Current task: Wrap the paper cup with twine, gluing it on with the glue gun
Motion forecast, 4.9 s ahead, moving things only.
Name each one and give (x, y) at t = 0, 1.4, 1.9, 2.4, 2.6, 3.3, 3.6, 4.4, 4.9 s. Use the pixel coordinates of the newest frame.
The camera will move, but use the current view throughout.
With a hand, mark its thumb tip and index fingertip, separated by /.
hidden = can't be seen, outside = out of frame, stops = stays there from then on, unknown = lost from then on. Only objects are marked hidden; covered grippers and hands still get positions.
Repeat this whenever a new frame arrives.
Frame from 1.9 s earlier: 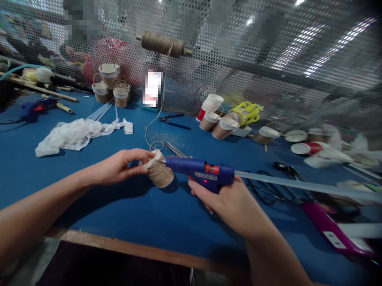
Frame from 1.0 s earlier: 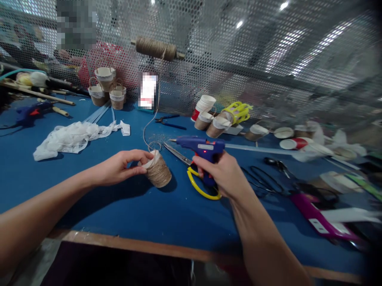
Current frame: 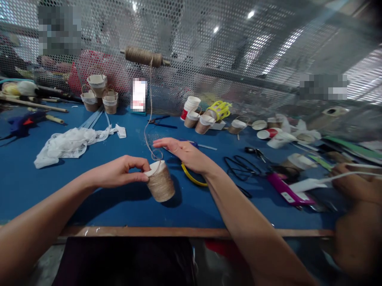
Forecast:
twine-wrapped paper cup: (160, 182) (155, 192) (153, 185) (153, 186) (153, 187) (156, 191) (156, 188) stops
strand of jute twine: (147, 127) (150, 134) (157, 134) (158, 134) (156, 133) (160, 132) (160, 132) stops
left hand: (149, 177)/(147, 180) (147, 181)/(140, 179) (143, 176)/(139, 176) (143, 177)/(139, 178) (142, 178)/(140, 178) (141, 179)/(141, 183) (141, 176)/(141, 180) (158, 185)/(151, 184) (155, 185)/(150, 183)
right hand: (166, 142)/(155, 150) (166, 161)/(164, 165) (167, 163)/(168, 167) (165, 166)/(167, 171) (164, 167)/(166, 172) (165, 169)/(173, 172) (167, 169)/(173, 170) (163, 172)/(168, 175) (165, 172)/(170, 175)

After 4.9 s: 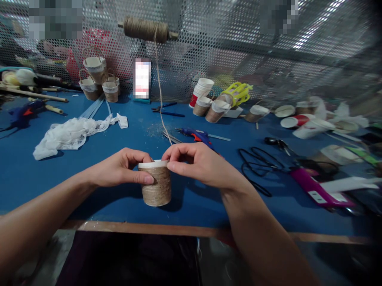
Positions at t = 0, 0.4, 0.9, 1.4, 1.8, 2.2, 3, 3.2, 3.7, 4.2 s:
twine-wrapped paper cup: (156, 184) (158, 181) (156, 181) (152, 175) (136, 189) (130, 205) (152, 157) (153, 159) (153, 157) (152, 146)
blue hot glue gun: (199, 137) (199, 137) (199, 137) (199, 137) (199, 137) (199, 137) (197, 135) (198, 135) (205, 120) (193, 147)
strand of jute twine: (162, 122) (163, 122) (162, 121) (166, 112) (183, 106) (158, 108) stops
left hand: (155, 181)/(150, 178) (158, 178)/(155, 175) (162, 175)/(158, 179) (150, 165)/(145, 170) (133, 173)/(128, 174) (125, 186)/(124, 187) (148, 152)/(142, 155) (148, 156)/(141, 160) (146, 155)/(141, 158) (146, 152)/(143, 155)
right hand: (167, 166)/(173, 170) (167, 170)/(170, 172) (165, 172)/(169, 176) (166, 158)/(169, 160) (186, 132)/(183, 134) (188, 124)/(184, 130) (198, 138)/(200, 136) (198, 137)/(201, 138) (190, 134)/(191, 135) (183, 159)/(179, 158)

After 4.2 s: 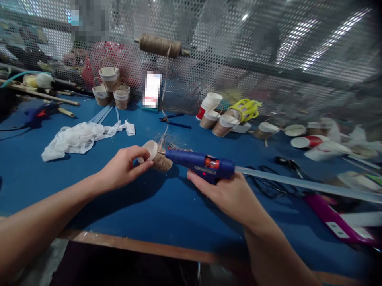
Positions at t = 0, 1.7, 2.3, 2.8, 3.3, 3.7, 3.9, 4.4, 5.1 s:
twine-wrapped paper cup: (158, 157) (162, 160) (164, 160) (164, 161) (165, 162) (165, 162) (165, 163) (163, 166) (162, 167)
blue hot glue gun: (204, 165) (208, 168) (214, 168) (215, 166) (216, 163) (216, 164) (215, 166) (209, 169) (205, 170)
right hand: (190, 174)/(186, 172) (197, 172)/(189, 176) (205, 173)/(193, 176) (208, 176)/(191, 175) (209, 175)/(191, 171) (204, 177)/(191, 176) (209, 176)/(190, 174) (205, 180)/(190, 179) (202, 180)/(190, 180)

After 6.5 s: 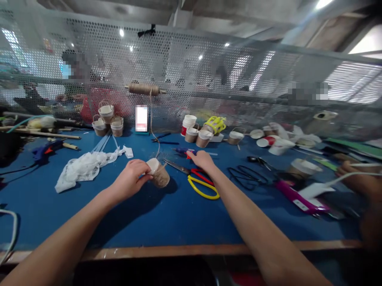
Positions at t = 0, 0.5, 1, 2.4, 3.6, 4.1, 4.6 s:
twine-wrapped paper cup: (159, 174) (163, 179) (162, 188) (168, 204) (161, 195) stops
blue hot glue gun: (187, 153) (194, 158) stops
strand of jute twine: (154, 135) (157, 137) (160, 144) (165, 147) stops
left hand: (151, 175)/(150, 177) (153, 178)/(153, 181) (154, 183)/(153, 186) (157, 192)/(153, 198) (162, 188)/(156, 189) (163, 188)/(159, 187) (161, 188)/(159, 190)
right hand: (188, 153)/(191, 151) (168, 166)/(168, 167) (171, 174)/(174, 175) (172, 181)/(168, 182) (167, 181)/(163, 182) (165, 184)/(164, 186) (164, 187)/(162, 190)

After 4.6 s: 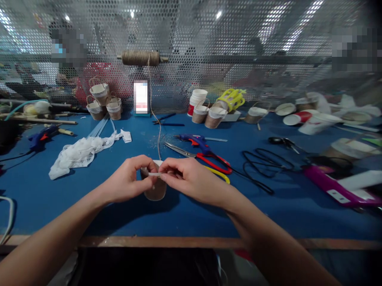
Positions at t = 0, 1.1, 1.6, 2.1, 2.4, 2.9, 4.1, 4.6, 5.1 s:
twine-wrapped paper cup: (155, 184) (176, 214) (172, 188) (163, 170) (163, 168) (160, 164) stops
blue hot glue gun: (198, 142) (198, 142) (194, 137) (200, 131) (205, 126) (189, 151) (189, 162) (189, 160) (194, 159)
strand of jute twine: (160, 126) (148, 129) (143, 120) (148, 119) (150, 116) (152, 120) (151, 123) stops
left hand: (156, 177)/(154, 179) (166, 196)/(159, 197) (161, 180)/(154, 182) (160, 166)/(153, 169) (159, 163)/(153, 168) (153, 160)/(148, 165) (152, 163)/(148, 166) (153, 165)/(149, 167) (151, 166)/(149, 167)
right hand: (160, 175)/(158, 178) (157, 171)/(149, 165) (192, 137)/(194, 135) unknown

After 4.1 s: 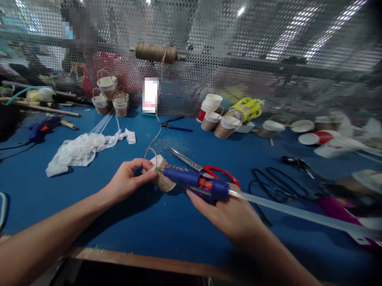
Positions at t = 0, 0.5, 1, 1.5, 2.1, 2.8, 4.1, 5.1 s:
blue hot glue gun: (201, 184) (201, 183) (205, 178) (203, 184) (205, 178) (206, 176) (207, 177) (205, 181)
right hand: (189, 185)/(189, 193) (190, 187)/(192, 195) (200, 190)/(187, 188) (200, 193)/(185, 192) (198, 188)/(188, 189) (195, 184)/(199, 194) (197, 186)/(194, 191) (201, 198)/(191, 192)

